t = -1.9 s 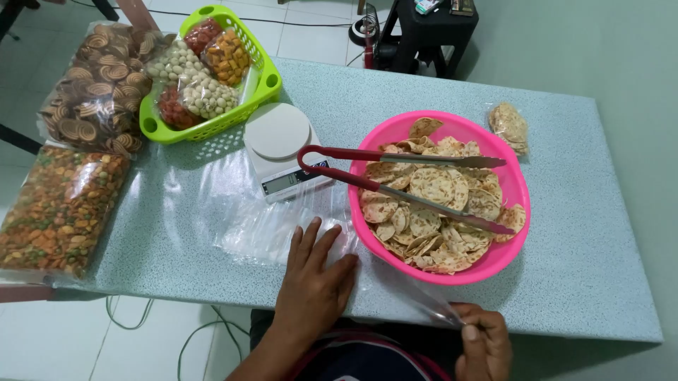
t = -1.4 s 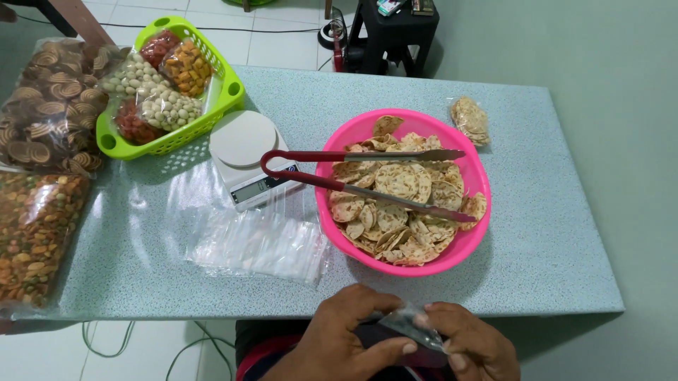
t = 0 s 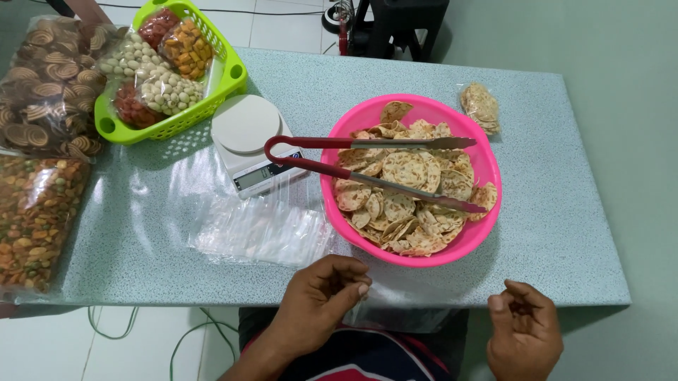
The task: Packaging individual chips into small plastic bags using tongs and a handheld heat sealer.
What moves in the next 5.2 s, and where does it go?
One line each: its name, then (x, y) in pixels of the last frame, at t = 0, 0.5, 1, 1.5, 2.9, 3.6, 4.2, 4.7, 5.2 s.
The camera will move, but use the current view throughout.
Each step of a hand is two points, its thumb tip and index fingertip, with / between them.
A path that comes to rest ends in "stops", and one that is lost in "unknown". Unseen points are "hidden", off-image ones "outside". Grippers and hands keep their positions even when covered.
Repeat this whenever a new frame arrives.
red-handled metal tongs: (373, 162) (373, 162) (373, 162) (373, 162) (373, 162) (372, 163) (657, 95) (631, 158) (620, 157)
small clear plastic bag: (390, 313) (391, 303) (392, 301) (394, 315) (379, 308) (370, 317) (373, 313) (382, 315) (379, 318)
left hand: (366, 288)/(367, 271) (386, 303)/(391, 269) (391, 308)/(383, 308) (393, 320)/(386, 319) (375, 315)/(371, 309) (365, 324)/(364, 323) (367, 320)/(365, 316) (371, 317)/(373, 311) (368, 314)/(369, 309)
right hand: (496, 295)/(512, 284) (406, 303)/(404, 298) (406, 308)/(411, 292) (405, 319)/(400, 306) (388, 322)/(385, 315) (386, 198)/(373, 139) (563, 157)/(600, 98) (570, 155)/(592, 153) (559, 152)/(586, 150)

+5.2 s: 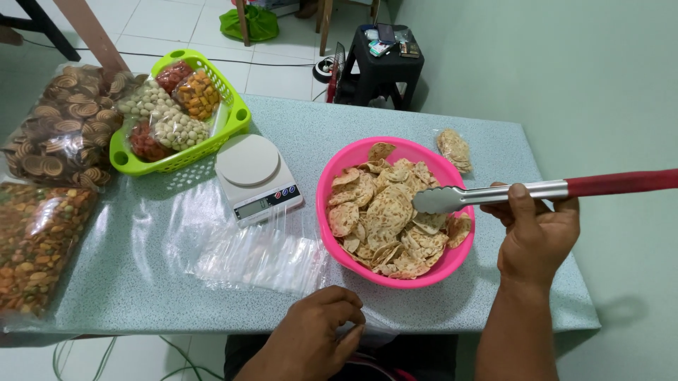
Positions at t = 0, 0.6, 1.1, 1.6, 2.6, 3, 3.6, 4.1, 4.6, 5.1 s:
red-handled metal tongs: (565, 188) (557, 193) (598, 211) (606, 316) (575, 302) (554, 304) (548, 214) (579, 227) (588, 234) (573, 220)
small clear plastic bag: (372, 334) (373, 329) (374, 329) (377, 331) (382, 335) (385, 342) (380, 328) (380, 320) (385, 327) (396, 336)
round speckled chip: hidden (389, 206) (411, 196) (407, 279) (383, 304) (388, 323) (375, 316) (377, 307) (383, 314) (392, 324)
left hand: (362, 331)/(363, 327) (361, 331)/(362, 327) (359, 329)/(361, 325) (365, 320)/(366, 318) (374, 321)/(376, 316) (375, 327)/(378, 320) (371, 324)/(373, 319) (380, 316)/(375, 312) (383, 323)/(397, 312) (389, 331)/(401, 325)
right hand: (518, 184)/(539, 183) (511, 192)/(525, 188) (549, 201)/(578, 204) (592, 293)/(562, 321) (507, 289)/(525, 302) (488, 304)/(515, 293) (497, 216)/(514, 206) (525, 219)/(559, 215) (533, 227)/(559, 218) (525, 212)/(541, 207)

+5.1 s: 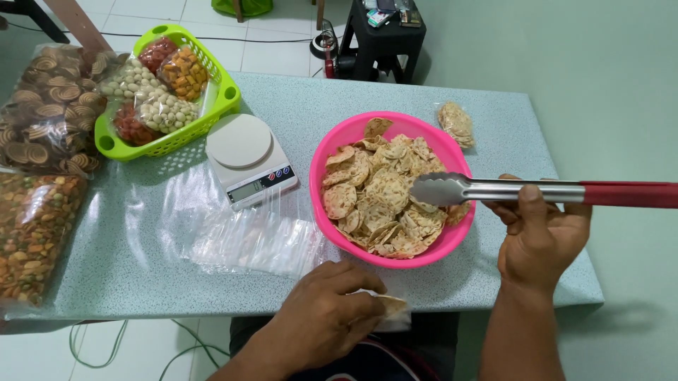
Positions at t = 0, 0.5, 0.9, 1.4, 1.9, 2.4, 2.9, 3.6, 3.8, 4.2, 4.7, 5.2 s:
red-handled metal tongs: (581, 193) (590, 190) (595, 248) (612, 249) (563, 249) (542, 247) (546, 224) (546, 236) (558, 239) (555, 242) (563, 265) (535, 262)
small clear plastic bag: (392, 316) (377, 299) (369, 300) (370, 303) (380, 311) (383, 320) (382, 323) (357, 322) (354, 320) (351, 324) (358, 319) (359, 309)
round speckled chip: (388, 305) (373, 287) (362, 288) (368, 288) (378, 300) (382, 311) (379, 310) (369, 302) (367, 292) (362, 292) (365, 301) (362, 303)
round speckled chip: hidden (393, 183) (405, 200) (406, 191) stops
left hand: (385, 312)/(397, 306) (371, 299)/(369, 294) (365, 296)/(363, 293) (362, 296)/(361, 290) (372, 307)/(371, 301) (373, 312)/(371, 306) (372, 313)/(370, 308) (368, 291)/(383, 281) (367, 281)/(376, 264) (365, 301)/(373, 266) (360, 284)/(370, 271) (370, 285)/(372, 269)
right hand: (528, 186)/(547, 180) (530, 184)/(556, 179) (524, 234)/(560, 221) (553, 239)/(569, 230) (504, 269)/(515, 243) (488, 271)/(501, 243) (496, 247)/(513, 232) (491, 252)/(513, 236) (502, 251)/(523, 235) (500, 256)/(520, 238) (497, 276)/(523, 258) (474, 279)/(497, 258)

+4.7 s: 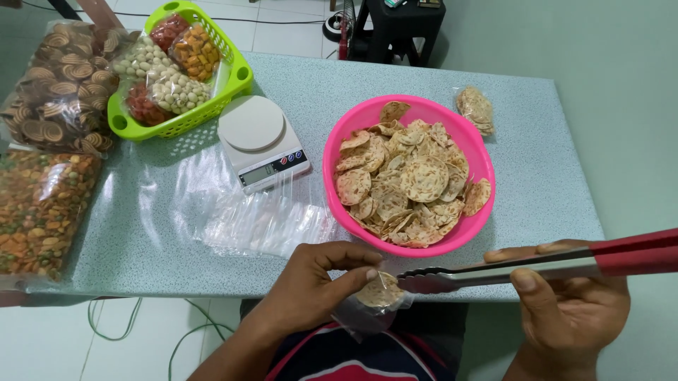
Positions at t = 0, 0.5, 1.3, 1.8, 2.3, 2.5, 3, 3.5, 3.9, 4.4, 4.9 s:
red-handled metal tongs: (589, 260) (559, 256) (513, 293) (498, 287) (588, 300) (651, 252) (633, 183) (655, 190) (625, 245) (673, 252) (649, 352)
small clear plastic bag: (370, 308) (371, 298) (359, 281) (376, 279) (382, 280) (380, 275) (380, 275) (379, 274) (379, 273) (376, 270) (380, 275)
round speckled chip: (377, 290) (374, 292) (357, 275) (367, 280) (376, 284) (371, 283) (371, 280) (372, 284) hidden hidden hidden
round speckled chip: (424, 180) (424, 180) (424, 180) (424, 180) (424, 180) (424, 180) (424, 180) (429, 174) (433, 174) (451, 172) (398, 253)
left hand: (372, 273)/(382, 259) (383, 274)/(385, 257) (356, 281)/(352, 248) (366, 289)/(368, 290) (365, 285)/(366, 279) (365, 282)/(365, 274) (363, 279)/(364, 272) (363, 278)/(364, 272) (366, 272)/(365, 267) (367, 275)/(366, 271) (370, 277)/(369, 271)
right hand: (517, 269)/(545, 251) (492, 272)/(518, 250) (446, 295)/(457, 267) (427, 280)/(426, 264) (501, 296)/(545, 271) (571, 243)/(612, 225) (578, 169)/(611, 172) (595, 172)/(629, 175) (563, 214)/(603, 212) (615, 224)/(650, 231) (559, 321)/(551, 308)

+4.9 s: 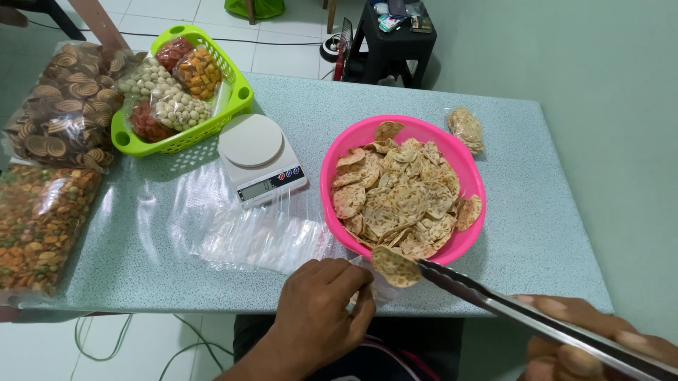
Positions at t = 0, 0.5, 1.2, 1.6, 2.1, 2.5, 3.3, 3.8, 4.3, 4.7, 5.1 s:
red-handled metal tongs: (636, 362) (522, 303) (422, 301) (402, 288) (437, 307) (499, 301) (611, 259) (640, 241) (610, 280) (607, 234) (609, 226)
small clear plastic bag: (377, 288) (375, 297) (383, 297) (373, 299) (372, 289) (379, 287) (366, 277) (365, 265) stops
round speckled chip: (395, 266) (369, 296) hidden hidden hidden hidden hidden hidden hidden hidden hidden
left hand: (367, 290)/(367, 284) (368, 293)/(369, 287) (375, 298)/(374, 293) (364, 298)/(364, 277) (331, 308)/(363, 307) (324, 272)/(345, 268) (308, 252)/(328, 253) (308, 242)/(331, 242) stops
right hand: (551, 333)/(543, 320) (453, 297)/(491, 285) (417, 321)/(410, 294) (393, 311)/(394, 302) (398, 318)/(399, 317) (454, 308)/(449, 296) (617, 260)/(550, 253) (673, 246)/(596, 214) (519, 275)/(576, 247) (528, 220)/(569, 213) (531, 210)/(566, 208)

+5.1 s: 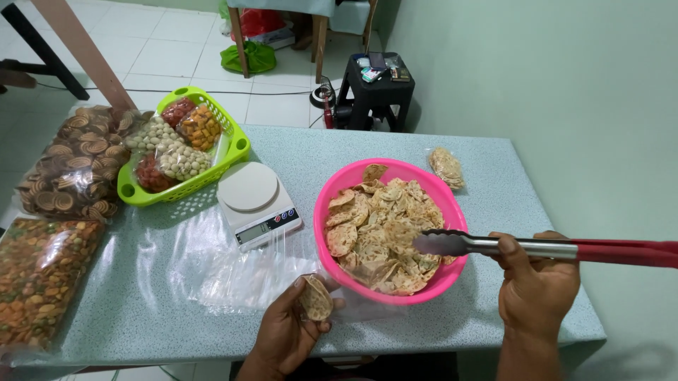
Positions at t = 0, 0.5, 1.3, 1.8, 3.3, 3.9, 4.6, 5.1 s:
red-handled metal tongs: (573, 250) (614, 282) (523, 264) (495, 282) (484, 327) (585, 249) (587, 254) (609, 292)
small clear plastic bag: (357, 296) (358, 294) (367, 304) (366, 305) (357, 308) (342, 292) stops
round speckled chip: (403, 237) (429, 275) (365, 306) (335, 306) (323, 305) hidden hidden hidden
round speckled chip: hidden (417, 231) (417, 231) (417, 231) (417, 231) (417, 231) (415, 233) (410, 281)
left hand: (302, 280)/(323, 277) (306, 279)/(326, 278) (320, 284)/(335, 286) (310, 276)/(342, 287) (310, 279)/(330, 287) (293, 276)/(318, 283) (296, 274)/(320, 280) (300, 274)/(323, 280)
right hand: (505, 238)/(535, 236) (558, 273)/(583, 265) (467, 277)/(489, 260) (430, 290)/(457, 276) (404, 323)/(451, 311) (514, 222)/(552, 234) (519, 229)/(551, 242) (567, 273)/(613, 273)

